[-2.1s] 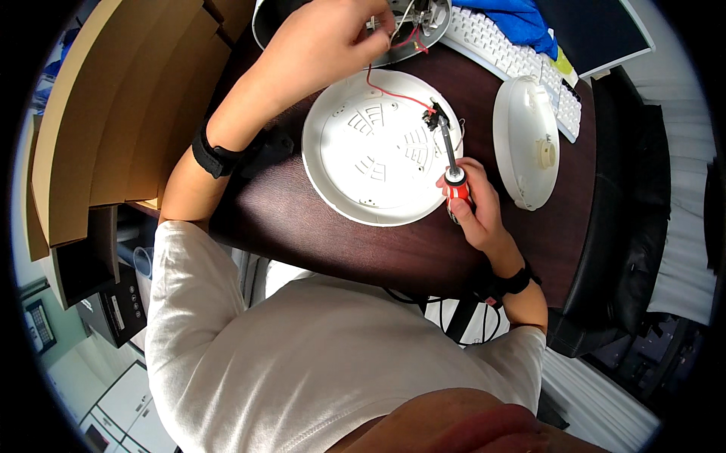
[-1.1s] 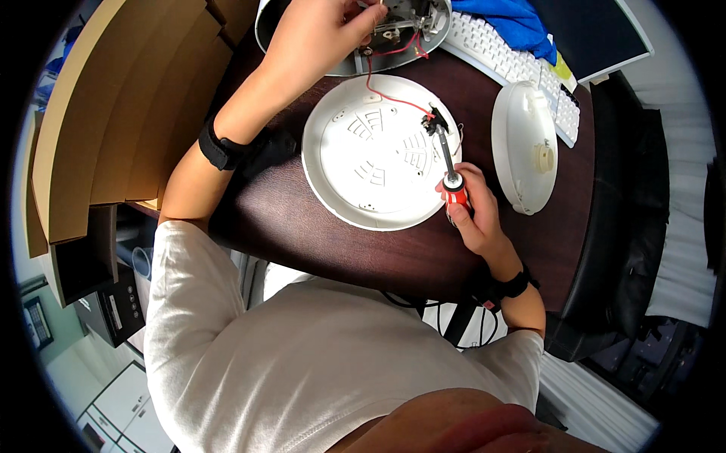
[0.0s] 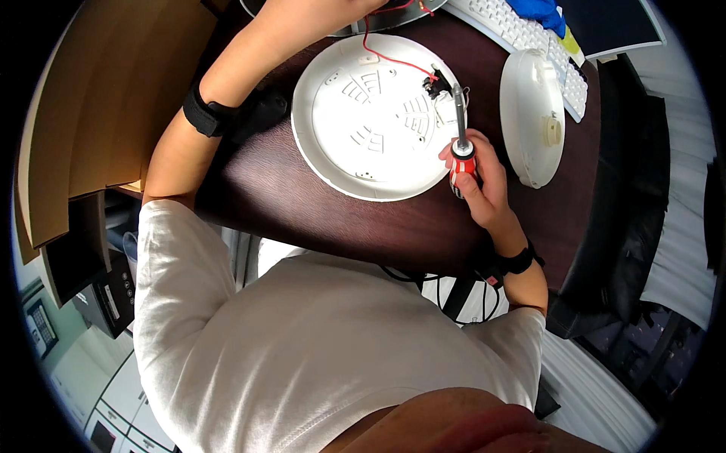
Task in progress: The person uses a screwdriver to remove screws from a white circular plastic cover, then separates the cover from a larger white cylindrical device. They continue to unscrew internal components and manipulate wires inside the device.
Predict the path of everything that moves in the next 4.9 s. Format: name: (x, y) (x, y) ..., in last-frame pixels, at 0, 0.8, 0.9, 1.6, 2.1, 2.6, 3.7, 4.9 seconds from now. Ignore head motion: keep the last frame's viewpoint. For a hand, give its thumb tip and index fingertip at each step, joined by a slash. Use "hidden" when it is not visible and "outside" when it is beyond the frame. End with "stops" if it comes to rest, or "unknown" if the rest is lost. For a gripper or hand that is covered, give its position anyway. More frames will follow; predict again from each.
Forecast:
red-handled screwdriver: (463, 145) (506, 123) (501, 116) (453, 87) (428, 58) (418, 24) (424, 23) (458, 55)
white round vented cover: (378, 118) (378, 118) (378, 118) (355, 109) (342, 97) (335, 100) stops
right hand: (454, 174)/(455, 138) (474, 121)/(482, 115) (470, 114)/(479, 108) (426, 99)/(439, 101) (404, 64)/(416, 60) (391, 31)/(407, 28) (391, 24)/(401, 22) (421, 60)/(426, 51)

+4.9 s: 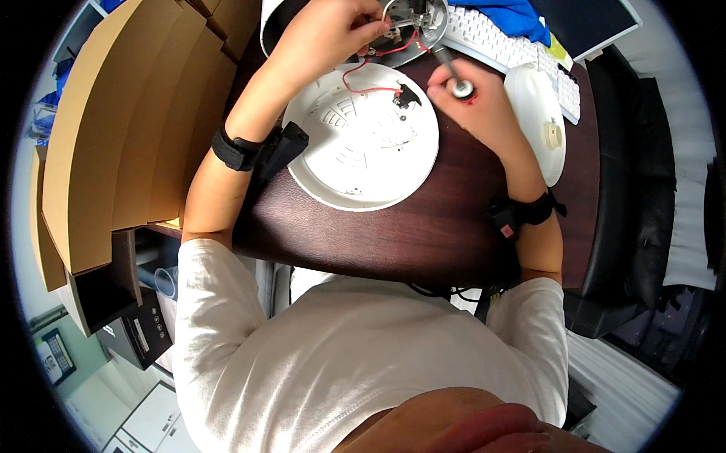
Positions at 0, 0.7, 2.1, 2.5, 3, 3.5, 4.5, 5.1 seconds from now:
red-handled screwdriver: (459, 85) (466, 68) (468, 107) (466, 112) (479, 105) (495, 99) (555, 105) (560, 112)
left hand: (382, 27)/(380, 26) (387, 26)/(377, 29) (385, 60)/(395, 40) (408, 87)/(415, 74) (372, 95)/(369, 93) (384, 127)/(401, 110) (395, 105)/(393, 101) (407, 100)/(408, 95)
right hand: (429, 94)/(432, 85) (431, 61)/(432, 46) (444, 120)/(457, 119) (437, 125)/(454, 120) (450, 117)/(464, 116) (460, 110)/(472, 109) (517, 105)/(527, 103) (524, 112)/(535, 104)

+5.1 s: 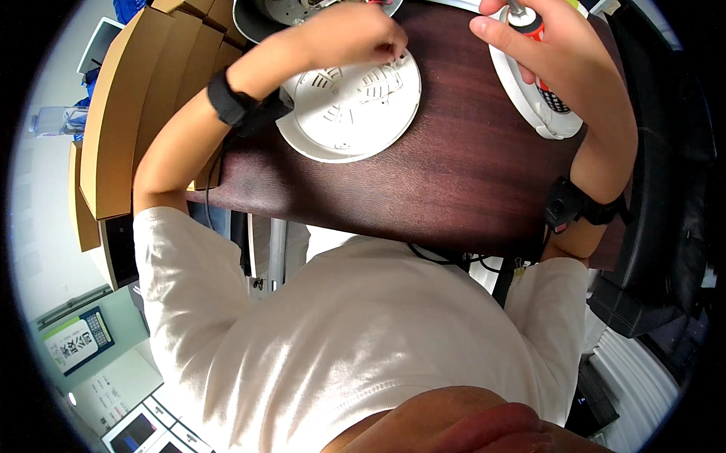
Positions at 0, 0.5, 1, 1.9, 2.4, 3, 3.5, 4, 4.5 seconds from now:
red-handled screwdriver: (525, 23) (492, 19) (452, 27) (433, 38) (438, 34) (433, 38) (444, 34) (473, 55) (457, 72)
white cylindrical cooker body: (306, 10) (306, 10) (306, 10) (306, 10) (306, 10) outside outside (308, 9) (310, 20)
small dark screw: hidden hidden outside outside outside outside outside outside (393, 12)
left hand: (388, 54)/(390, 50) outside outside outside outside outside outside outside outside
right hand: (476, 28)/(496, 21) (478, 43)/(466, 5) (449, 49)/(435, 8) (422, 61)/(409, 29) (425, 54)/(416, 21) (409, 57)/(404, 34) (434, 53)/(428, 26) (457, 71)/(448, 42) (446, 93)/(437, 63)

